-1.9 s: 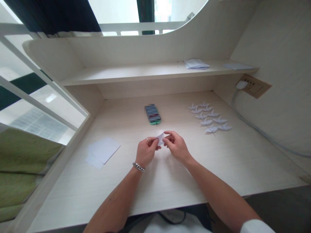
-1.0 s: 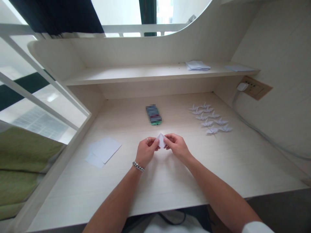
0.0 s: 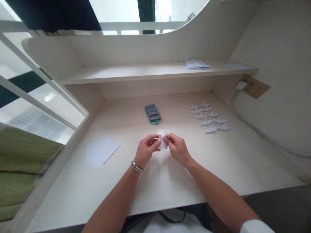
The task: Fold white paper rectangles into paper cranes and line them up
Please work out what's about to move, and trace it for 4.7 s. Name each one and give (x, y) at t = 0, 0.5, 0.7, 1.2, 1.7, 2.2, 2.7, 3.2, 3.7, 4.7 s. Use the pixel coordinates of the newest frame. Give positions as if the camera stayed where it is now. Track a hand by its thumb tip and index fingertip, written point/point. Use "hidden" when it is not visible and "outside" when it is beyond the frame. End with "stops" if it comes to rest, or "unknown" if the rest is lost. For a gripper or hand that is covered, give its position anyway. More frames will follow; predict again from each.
left hand: (161, 142)/(160, 137) (161, 142)/(161, 139) (160, 141)/(160, 140) (160, 140)/(160, 141) (160, 140)/(160, 141) (160, 140)/(159, 140) (158, 140)/(157, 139) (162, 145)/(161, 140) (163, 146)/(159, 140) (158, 142)/(160, 145)
right hand: (165, 138)/(163, 141) (165, 139)/(163, 141) (165, 139)/(162, 142) (166, 139)/(161, 141) (166, 140)/(164, 142) (166, 140)/(163, 141) (164, 138)/(164, 134) (165, 138)/(164, 137) (163, 140)/(162, 138) (163, 142)/(163, 141)

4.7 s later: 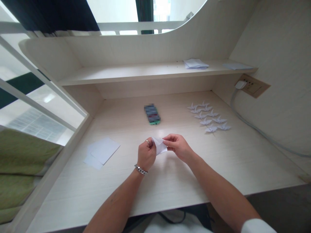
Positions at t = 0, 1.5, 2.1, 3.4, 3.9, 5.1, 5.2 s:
left hand: (157, 142)/(160, 145) (163, 144)/(164, 137) (159, 142)/(159, 137) (159, 145)/(162, 138) (160, 143)/(161, 137) (162, 144)/(162, 141) (162, 143)/(162, 141)

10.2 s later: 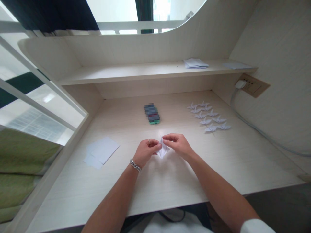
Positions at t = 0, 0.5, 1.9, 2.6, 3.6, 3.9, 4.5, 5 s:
partly folded white origami paper: (163, 149) (163, 155) (164, 153) (160, 143) (162, 140) (162, 145) (161, 143) (160, 144)
left hand: (163, 146)/(161, 146) (165, 151)/(162, 152) (165, 150)/(163, 152) (163, 144)/(159, 140) (165, 150)/(161, 139) (160, 143)/(159, 141) (160, 143)/(157, 137) (159, 141)/(159, 144)
right hand: (163, 142)/(161, 139) (163, 145)/(163, 139) (163, 139)/(162, 137) (161, 142)/(161, 141) (163, 138)/(165, 137) (163, 142)/(162, 140) (161, 142)/(163, 137) (158, 145)/(162, 147)

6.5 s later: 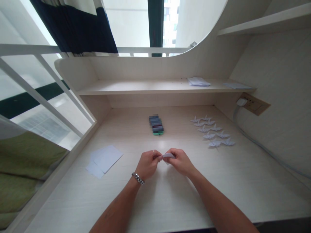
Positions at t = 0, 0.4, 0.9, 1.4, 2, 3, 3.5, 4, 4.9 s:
partly folded white origami paper: (167, 156) (167, 158) (166, 157) (166, 149) (163, 150) (165, 150) (164, 152) (163, 156) (163, 161)
left hand: (162, 157)/(163, 161) (162, 157)/(162, 160) (162, 154)/(162, 157) (163, 151)/(161, 147) (163, 152)/(161, 148) (161, 151)/(161, 145) (163, 153)/(161, 145) (165, 157)/(163, 150) (163, 155)/(164, 154)
right hand: (165, 159)/(165, 160) (163, 157)/(165, 160) (165, 153)/(166, 159) (168, 149)/(166, 146) (165, 155)/(161, 148) (170, 147)/(168, 145) (168, 150)/(167, 148) (168, 153)/(164, 150) (167, 155)/(165, 157)

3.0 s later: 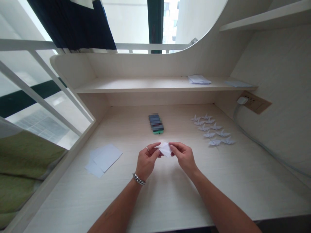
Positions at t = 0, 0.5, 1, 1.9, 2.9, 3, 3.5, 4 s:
partly folded white origami paper: (165, 149) (164, 151) (163, 155) (163, 160) (163, 153) (164, 153) (161, 153) (161, 155)
left hand: (161, 150)/(161, 144) (163, 152)/(161, 144) (166, 156)/(163, 149) (163, 155)/(164, 154) (162, 154)/(162, 146) (163, 155)/(163, 147) stops
right hand: (171, 146)/(168, 144) (169, 149)/(168, 147) (168, 152)/(164, 149) (167, 154)/(165, 157) (167, 154)/(164, 149) (169, 154)/(164, 149) (165, 156)/(161, 148) (166, 153)/(164, 150)

